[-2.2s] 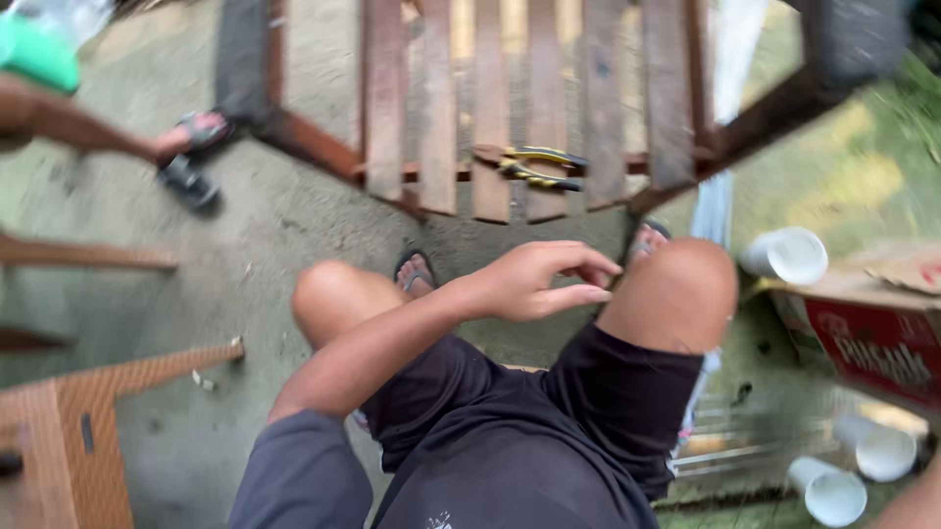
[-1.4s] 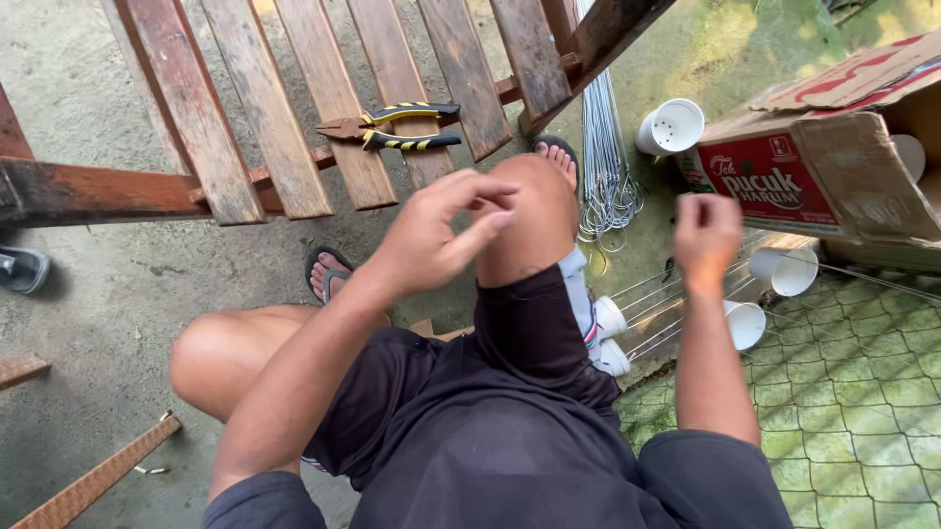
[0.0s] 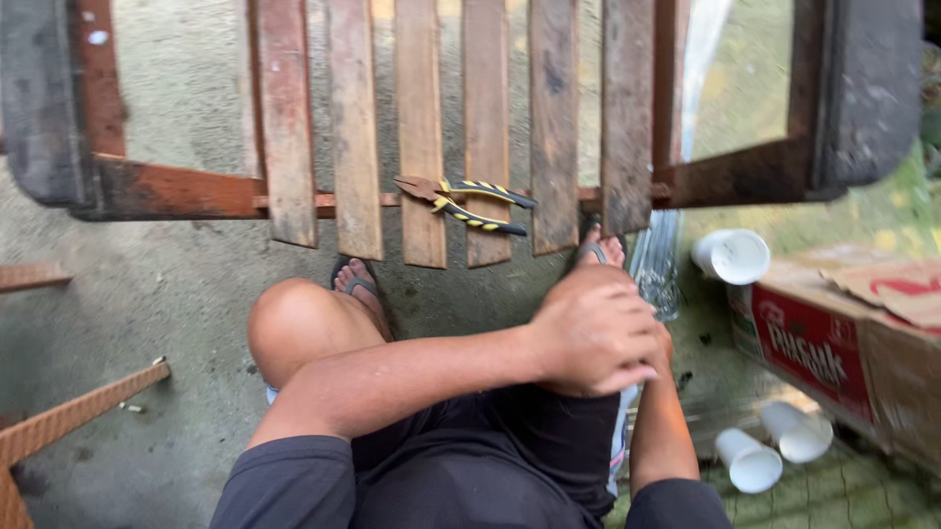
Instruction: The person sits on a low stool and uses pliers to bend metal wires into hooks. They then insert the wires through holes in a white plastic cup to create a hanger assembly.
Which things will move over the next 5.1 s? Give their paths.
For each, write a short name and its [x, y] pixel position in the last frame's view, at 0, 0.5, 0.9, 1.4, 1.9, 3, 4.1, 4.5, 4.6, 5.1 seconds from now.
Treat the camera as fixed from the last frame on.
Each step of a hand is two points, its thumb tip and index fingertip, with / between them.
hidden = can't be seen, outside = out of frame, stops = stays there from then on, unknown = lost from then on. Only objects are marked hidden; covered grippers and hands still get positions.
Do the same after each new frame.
left hand: [650, 380]/[643, 348] [589, 411]/[587, 397] [619, 409]/[617, 389] [713, 404]/[718, 376] [720, 416]/[722, 385] [715, 418]/[719, 389] [695, 418]/[704, 394] [694, 422]/[706, 397] [699, 423]/[709, 397] [706, 425]/[717, 398]
right hand: [618, 314]/[635, 315] [612, 376]/[621, 377] [642, 347]/[646, 344] [656, 281]/[669, 284] [655, 284]/[671, 287] [681, 264]/[676, 269] [668, 316]/[663, 312] [663, 325]/[655, 318] [668, 324]/[659, 316] [670, 335]/[670, 320]

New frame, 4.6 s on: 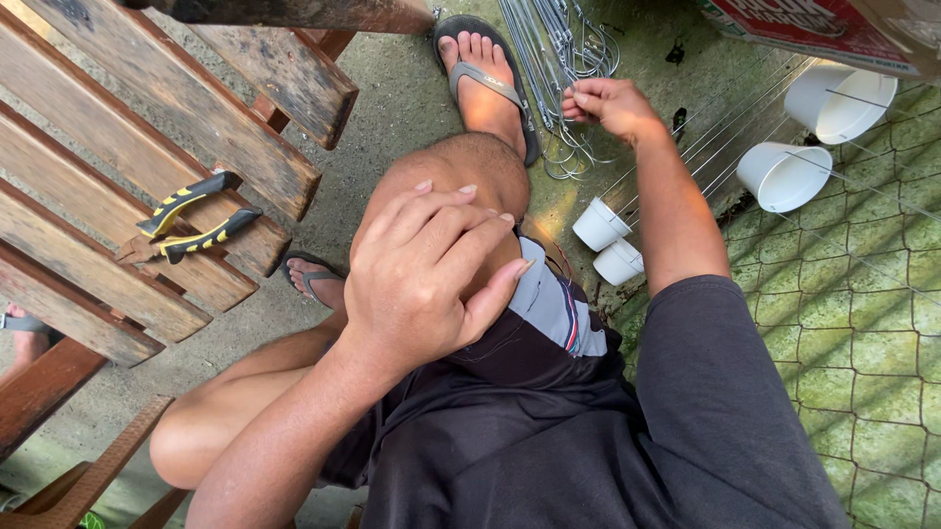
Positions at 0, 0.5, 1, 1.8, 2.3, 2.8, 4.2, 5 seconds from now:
three-strand wire hanger with hook: hidden hidden hidden [568, 90] [571, 99] [579, 102] [588, 97] [672, 159]
left hand: [519, 263]/[506, 224] [528, 260]/[516, 218] [512, 259]/[496, 226] [499, 246]/[483, 218] [534, 219]/[515, 184] outside/[562, 17] [610, 55]/[598, 55] [720, 167]/[716, 166]
right hand: [552, 76]/[539, 73] [570, 85]/[563, 62] [566, 90]/[559, 72] [530, 86]/[534, 64] [534, 85]/[533, 64] [549, 77]/[541, 64] [573, 147]/[577, 138] [586, 126]/[609, 105]

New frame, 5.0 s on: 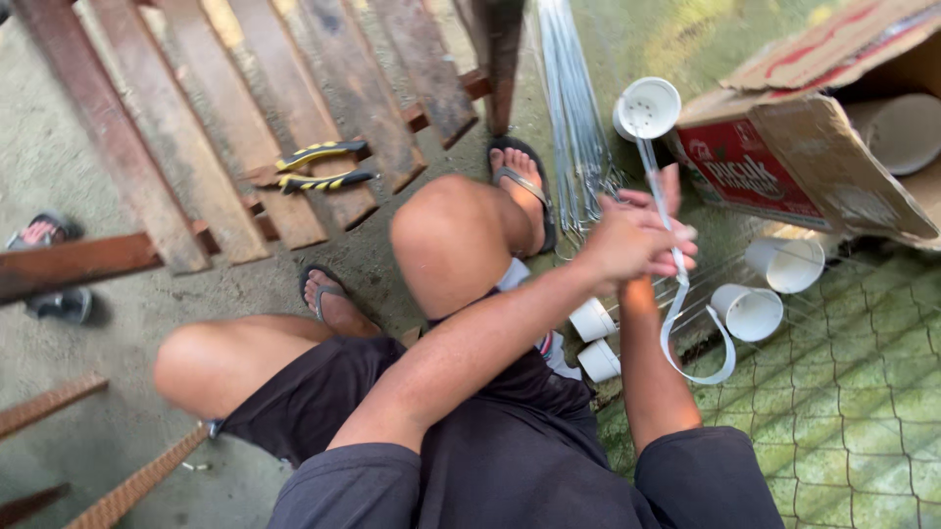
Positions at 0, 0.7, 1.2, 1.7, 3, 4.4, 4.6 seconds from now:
three-strand wire hanger with hook: [665, 223] [594, 237] [482, 258] [421, 276] [113, 162] [34, 210] [18, 215]
left hand: [697, 229]/[693, 235] [382, 368]/[386, 333] outside outside [143, 303]/[127, 273] outside outside

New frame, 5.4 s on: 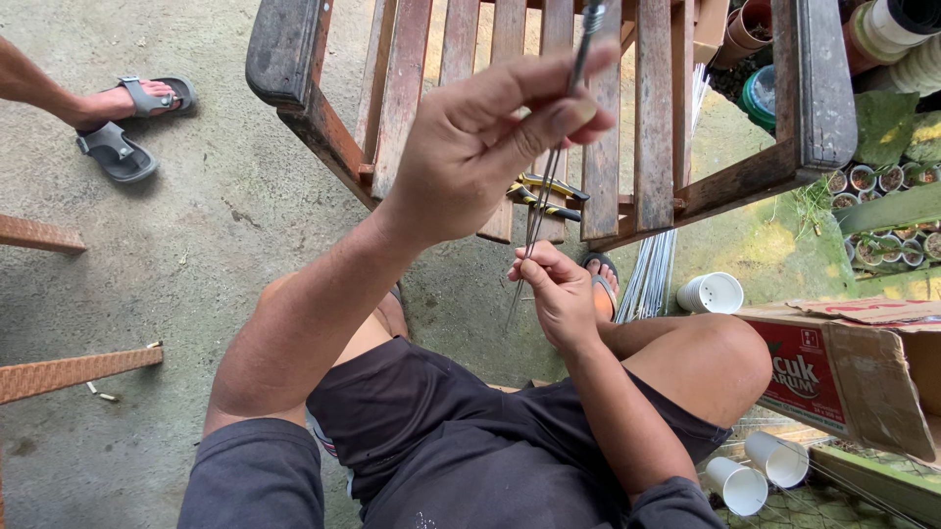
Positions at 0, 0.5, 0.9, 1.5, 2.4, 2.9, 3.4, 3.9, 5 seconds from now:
three-strand wire hanger with hook: [556, 154] [541, 149] [539, 159] [514, 172] [485, 186] [464, 171] [457, 176] [507, 202] [462, 193]
left hand: [561, 124]/[588, 70] [538, 86]/[562, 26] [532, 108]/[566, 56] [516, 122]/[537, 43] [475, 139]/[468, 77] [454, 124]/[448, 66] [438, 120]/[445, 61] [508, 178]/[529, 140] [460, 169]/[470, 143]
right hand: [528, 267]/[521, 256] [532, 268]/[512, 256] [511, 278]/[504, 266] [505, 278]/[506, 271] [487, 290]/[498, 285] [487, 275]/[491, 274] [483, 276]/[490, 271] [510, 258]/[512, 242] [496, 247]/[498, 238]

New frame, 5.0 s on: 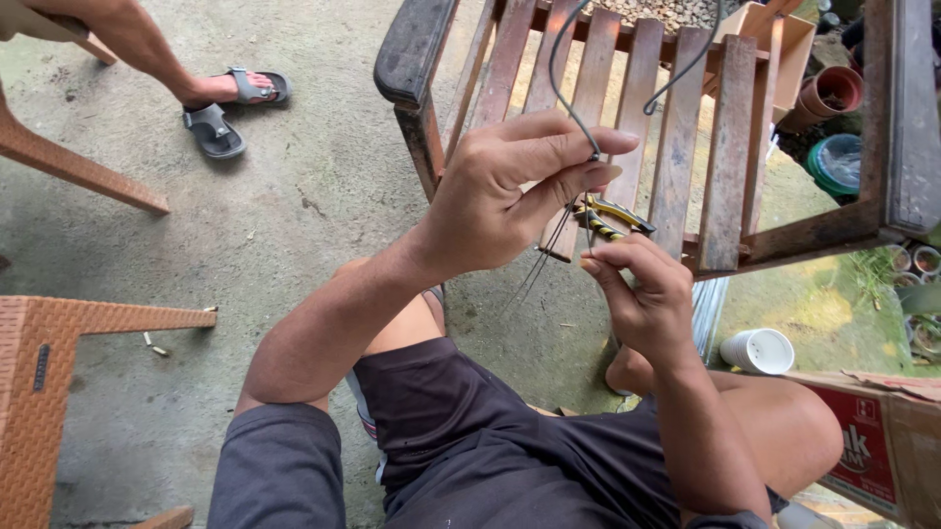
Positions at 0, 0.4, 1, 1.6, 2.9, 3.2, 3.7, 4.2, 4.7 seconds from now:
three-strand wire hanger with hook: [576, 203] [612, 245] [630, 254] [608, 228] [558, 212] [559, 204] [624, 213] [674, 203] [742, 222]
left hand: [601, 177]/[616, 155] [647, 217]/[659, 196] [665, 245]/[688, 213] [636, 209]/[641, 184] [572, 177]/[578, 159] [583, 172]/[587, 150] [647, 179]/[674, 99] [651, 240]/[677, 170] [635, 275]/[710, 237]
right hand: [585, 261]/[590, 253] [601, 281]/[610, 260] [601, 286]/[605, 281] [610, 273]/[615, 271] [556, 307]/[551, 298] [559, 320]/[554, 310] [574, 342]/[568, 329] [614, 326]/[606, 315] [750, 217]/[731, 205]

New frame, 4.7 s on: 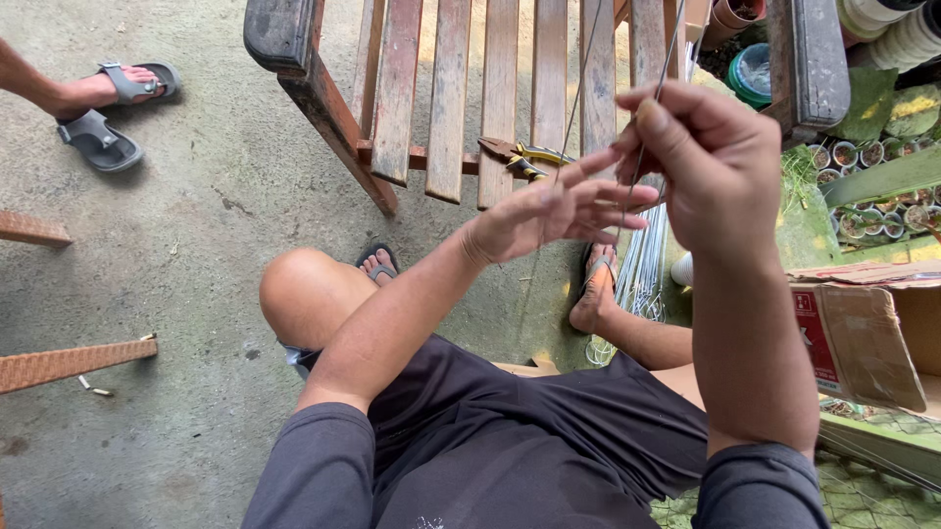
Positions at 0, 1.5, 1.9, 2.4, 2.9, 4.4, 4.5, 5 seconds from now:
yellow and black pliers: [526, 159] [526, 159] [526, 159] [526, 159] [526, 159] [512, 355] [519, 370] [634, 342]
three-strand wire hanger with hook: [647, 118] [543, 127] [543, 159] [544, 155] [533, 177] [524, 152] [524, 153] [530, 142]
left hand: [555, 194]/[626, 144] [496, 246]/[511, 236] [499, 248]/[490, 232] [544, 270]/[541, 257] [535, 263]/[537, 256] [521, 234]/[521, 233] [523, 226]/[524, 228] [528, 224]/[528, 227]
right hand: [653, 110]/[634, 102] [534, 79]/[523, 87] [549, 135]/[542, 124] [549, 144]/[546, 127] [551, 159]/[545, 147] [530, 365]/[522, 352] [547, 379]/[540, 363] [617, 361]/[629, 349]

